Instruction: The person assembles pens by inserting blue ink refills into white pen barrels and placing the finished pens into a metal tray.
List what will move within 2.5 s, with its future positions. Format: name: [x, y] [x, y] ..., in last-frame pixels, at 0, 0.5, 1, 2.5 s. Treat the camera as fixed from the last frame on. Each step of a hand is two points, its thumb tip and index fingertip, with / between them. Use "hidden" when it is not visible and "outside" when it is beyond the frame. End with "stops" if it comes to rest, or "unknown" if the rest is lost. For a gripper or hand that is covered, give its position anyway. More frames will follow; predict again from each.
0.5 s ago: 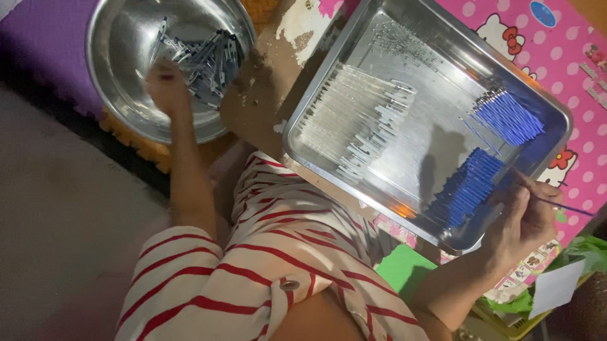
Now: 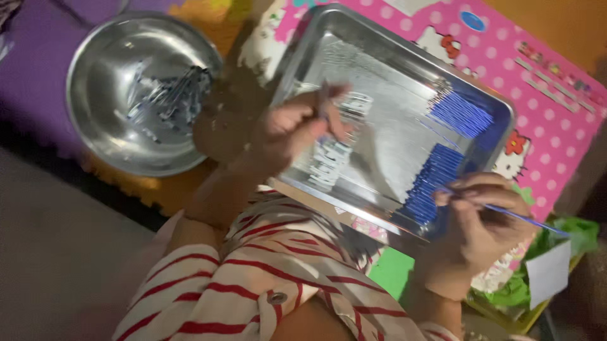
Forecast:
blue ink refill: [507, 213] [493, 198] [553, 203] [532, 237]
white and clear pen barrel: [323, 112] [399, 175] [409, 166] [425, 192]
left hand: [325, 121]/[331, 128] [341, 156]/[372, 176] [398, 187]/[414, 181] [412, 210]/[426, 198]
right hand: [455, 199]/[464, 195] [436, 194]/[436, 192] [502, 196]/[511, 192] [482, 211]/[493, 213]

